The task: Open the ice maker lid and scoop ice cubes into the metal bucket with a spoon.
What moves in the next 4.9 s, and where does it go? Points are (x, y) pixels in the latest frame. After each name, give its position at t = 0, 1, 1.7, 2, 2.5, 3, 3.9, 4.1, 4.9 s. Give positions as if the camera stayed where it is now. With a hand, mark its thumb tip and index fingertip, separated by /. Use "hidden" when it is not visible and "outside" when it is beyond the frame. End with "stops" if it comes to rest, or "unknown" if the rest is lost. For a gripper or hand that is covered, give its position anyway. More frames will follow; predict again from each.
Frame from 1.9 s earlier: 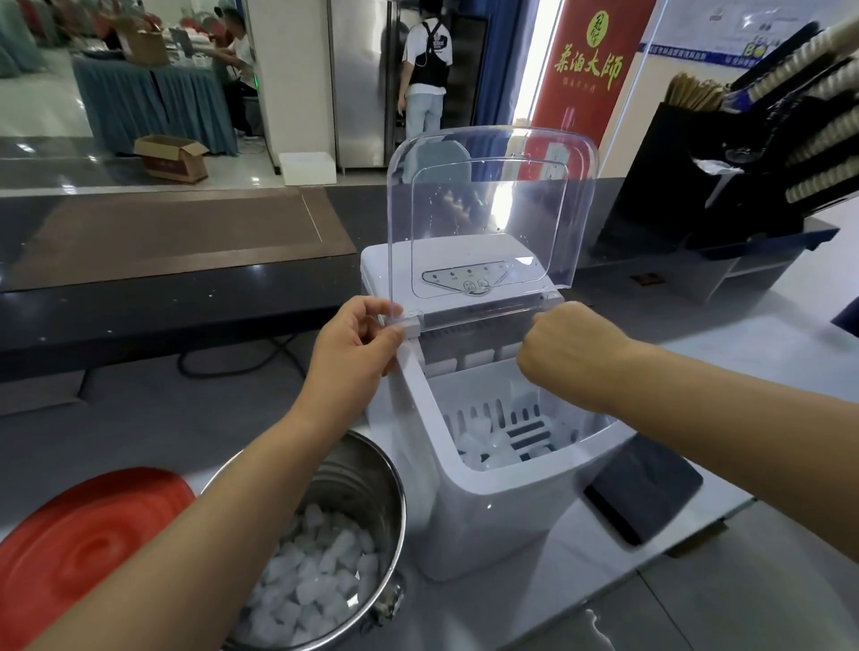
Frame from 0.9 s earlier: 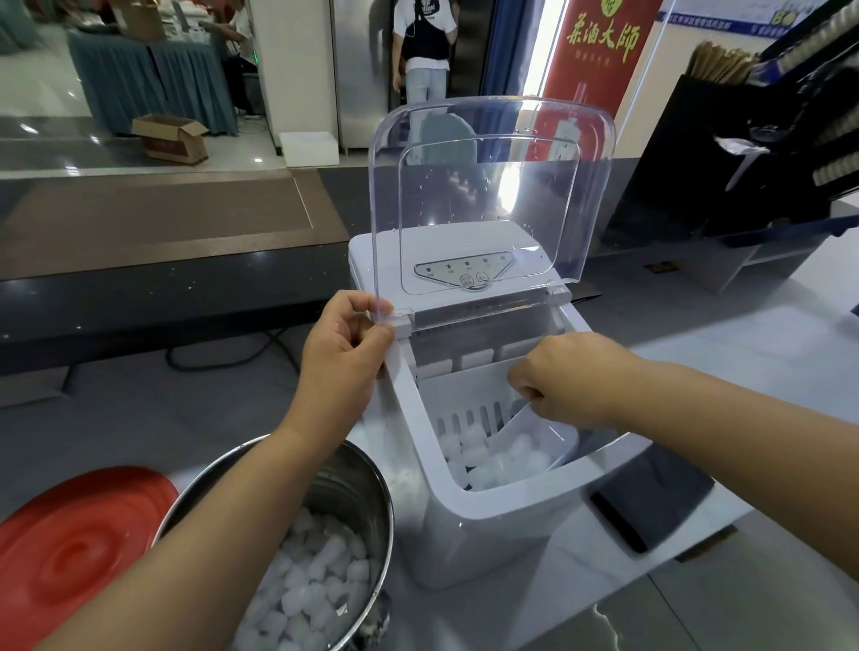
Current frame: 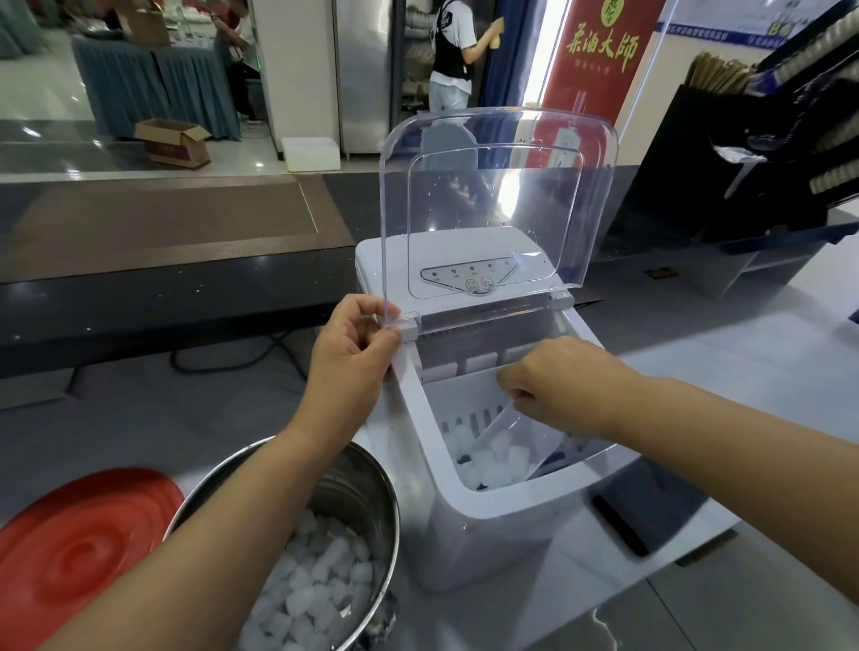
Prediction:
white plastic ice scoop: (517, 444) (489, 433) (485, 390) (404, 409) (275, 529) (268, 545) (423, 385) (504, 375) (526, 428)
left hand: (393, 324)/(400, 314) (392, 327)/(397, 318) (355, 320)/(367, 310) (290, 315)/(304, 307) (209, 336)/(229, 330) (189, 338)/(208, 333) (309, 326)/(323, 319) (353, 320)/(358, 308) (398, 317)/(404, 303)
right hand: (519, 383)/(534, 392) (507, 403)/(518, 411) (516, 374)/(528, 384) (460, 393)/(467, 405) (357, 505)/(341, 519) (305, 496)/(308, 501) (469, 369)/(474, 375) (541, 352)/(543, 359) (554, 376)/(548, 388)

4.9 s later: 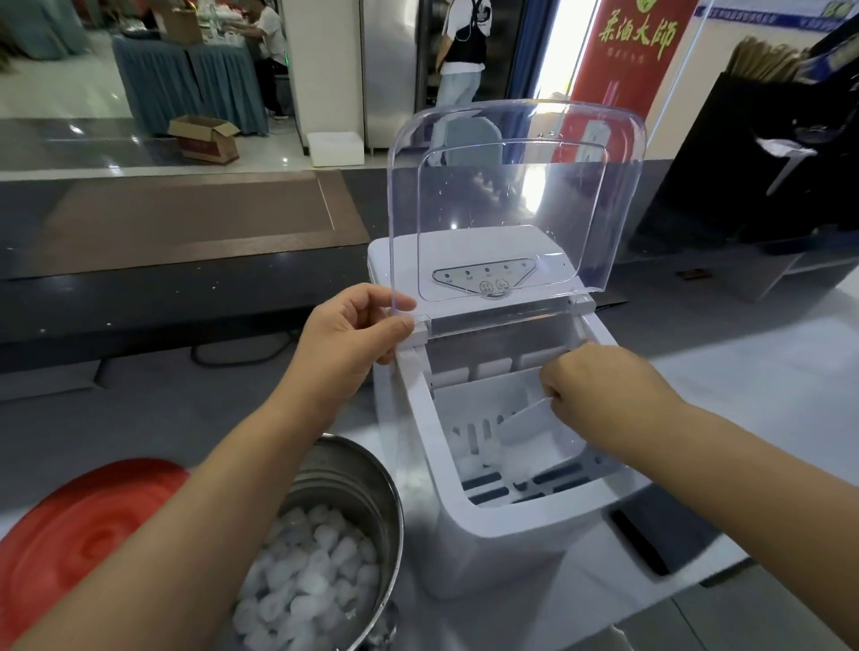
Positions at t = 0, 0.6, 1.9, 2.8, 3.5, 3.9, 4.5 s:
white plastic ice scoop: (540, 439) (515, 440) (497, 470) (500, 406) (308, 520) (269, 563) (326, 450)
left hand: (408, 321)/(413, 306) (409, 324)/(416, 312) (407, 323)/(416, 314) (405, 320)/(410, 311) (225, 340)/(245, 346) (176, 356)/(195, 362) (273, 333)/(292, 337)
right hand: (571, 385)/(564, 398) (536, 380)/(528, 394) (490, 412)/(478, 422) (523, 377)/(526, 386) (382, 490)/(373, 511) (332, 517)/(322, 530) (382, 411)/(378, 431)

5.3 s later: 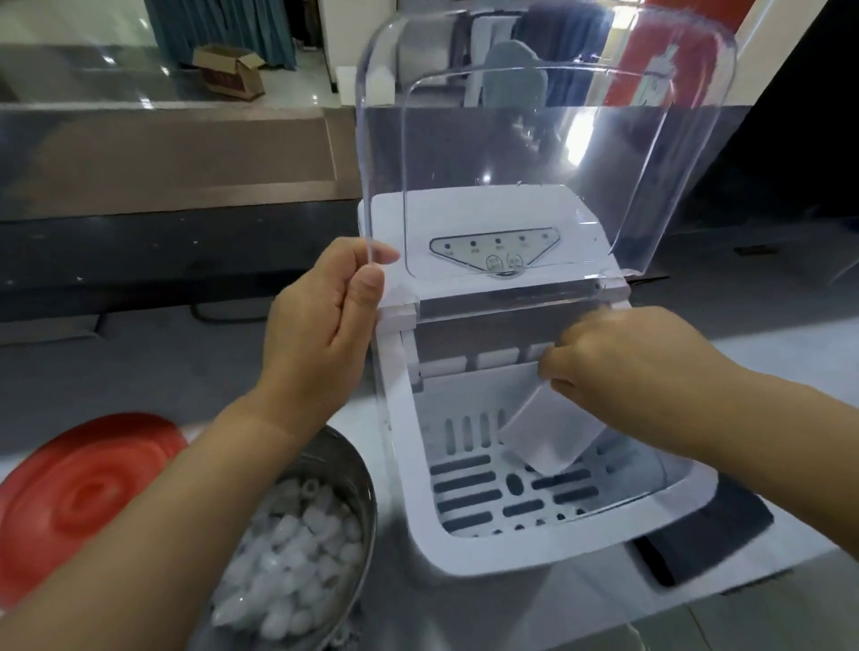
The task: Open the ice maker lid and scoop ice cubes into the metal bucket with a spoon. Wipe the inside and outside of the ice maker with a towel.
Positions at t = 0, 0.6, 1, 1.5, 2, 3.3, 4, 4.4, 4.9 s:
white plastic ice scoop: (552, 428) (566, 460) (530, 441) (416, 376) (235, 538) (285, 558) stops
yellow and dark grey towel: (705, 533) (705, 533) (705, 533) (705, 533) (705, 533) (705, 533) (705, 533) (705, 533) (710, 503)
left hand: (367, 258)/(390, 253) (369, 264)/(394, 268) (374, 268)/(393, 273) (197, 295)/(236, 285) (89, 451)/(117, 422) (214, 568)/(231, 572) outside (715, 611)/(715, 602) (644, 567)/(658, 569)
right hand: (556, 385)/(536, 379) (595, 403)/(572, 413) (537, 384)/(529, 390) (461, 319)/(450, 341) (282, 492)/(257, 519) (299, 582)/(260, 605) (768, 602)/(763, 616) (737, 568)/(731, 567) (633, 525)/(654, 502)

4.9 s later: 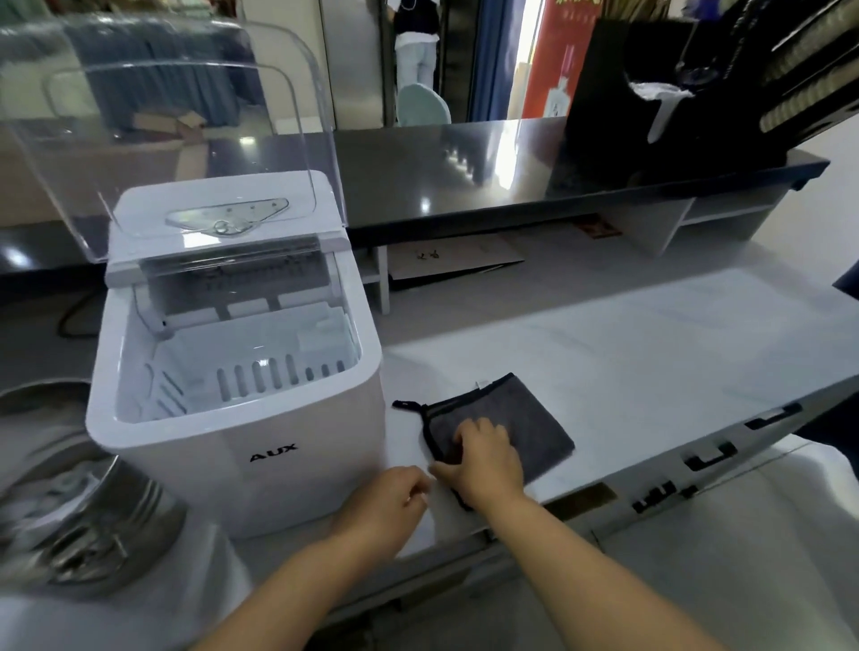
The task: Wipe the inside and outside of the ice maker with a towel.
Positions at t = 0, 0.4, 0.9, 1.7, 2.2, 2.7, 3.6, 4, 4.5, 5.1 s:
yellow and dark grey towel: (499, 432) (498, 434) (545, 369) (625, 351) (575, 388) (558, 412) (505, 313) (414, 258) (309, 142) (268, 136)
left hand: (426, 490)/(439, 490) (443, 476)/(453, 473) (489, 363)/(473, 328) (547, 357)/(557, 305) (627, 315)/(638, 330) (633, 229)/(657, 213) (408, 170)/(427, 170) (319, 146)/(437, 177) outside outside/(84, 84)
right hand: (431, 460)/(456, 439) (477, 431)/(472, 435) (597, 357)/(558, 355) (750, 206)/(706, 196) (755, 243)/(732, 236) (636, 358)/(613, 380) (597, 245)/(557, 276) (367, 223)/(409, 188) (283, 114)/(289, 96) (178, 126)/(216, 70)

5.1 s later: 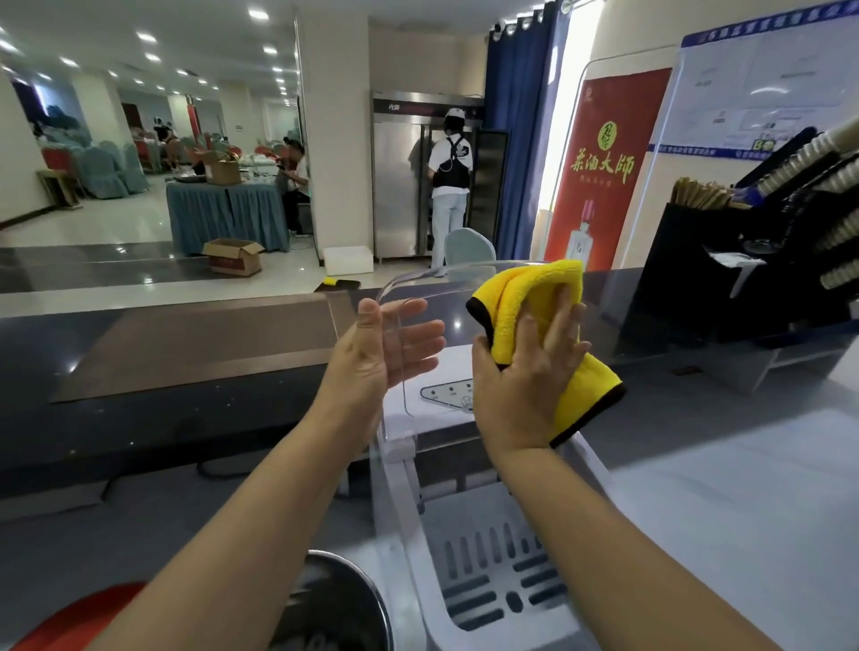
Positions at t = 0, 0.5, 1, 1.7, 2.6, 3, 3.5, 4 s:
yellow and dark grey towel: (548, 342) (459, 377) (523, 415) (566, 434) (491, 483) (444, 493) (447, 500) (445, 553)
left hand: (370, 299)/(425, 310) (347, 297)/(422, 319) (370, 305)/(425, 320) (377, 328)/(430, 331) (371, 347)/(404, 344) (350, 403)/(357, 435) (404, 455)/(392, 472) (348, 424)/(353, 432)
right hand: (475, 334)/(513, 296) (410, 399)/(397, 360) (475, 435)/(460, 439) (533, 474)/(502, 466) (475, 504)/(432, 492) (463, 490)/(408, 460) (470, 503)/(411, 478) (465, 522)/(395, 536)

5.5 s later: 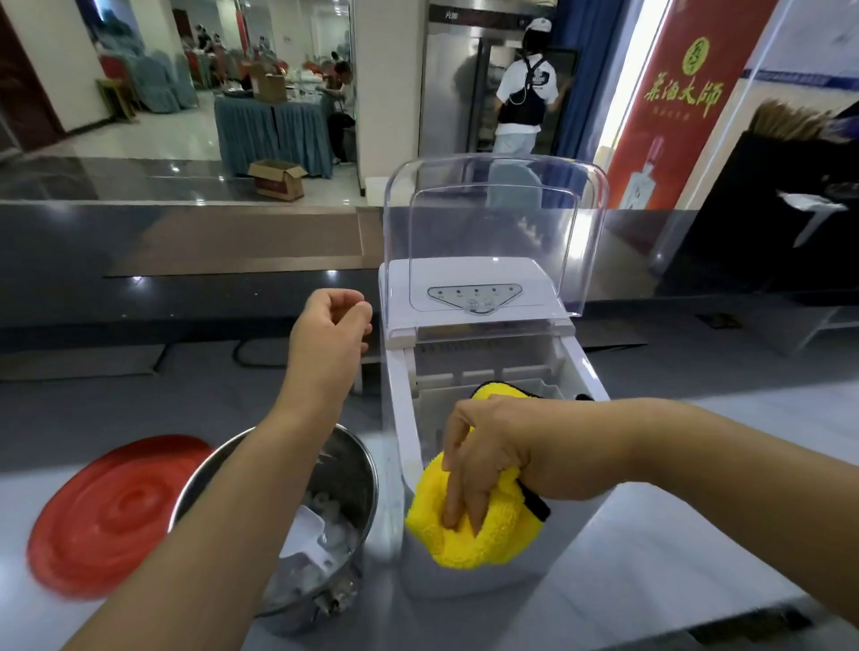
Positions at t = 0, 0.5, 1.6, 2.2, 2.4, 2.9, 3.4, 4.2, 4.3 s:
yellow and dark grey towel: (476, 499) (590, 457) (588, 376) (582, 361) (585, 372) (447, 419) (478, 422) (488, 459) (510, 434)
left hand: (359, 301)/(363, 295) (404, 325)/(387, 296) (421, 325)/(411, 296) (416, 334)/(423, 309) (411, 337)/(419, 308) (403, 339)/(422, 309) (404, 336)/(422, 305) (405, 337)/(391, 307) (391, 337)/(379, 320)
right hand: (493, 481)/(445, 512) (611, 472)/(583, 495) (597, 380)/(565, 373) (584, 367)/(539, 359) (561, 380)/(544, 388) (458, 417)/(435, 417) (469, 391)/(432, 385) (484, 445)/(463, 465) (495, 408)/(473, 424)

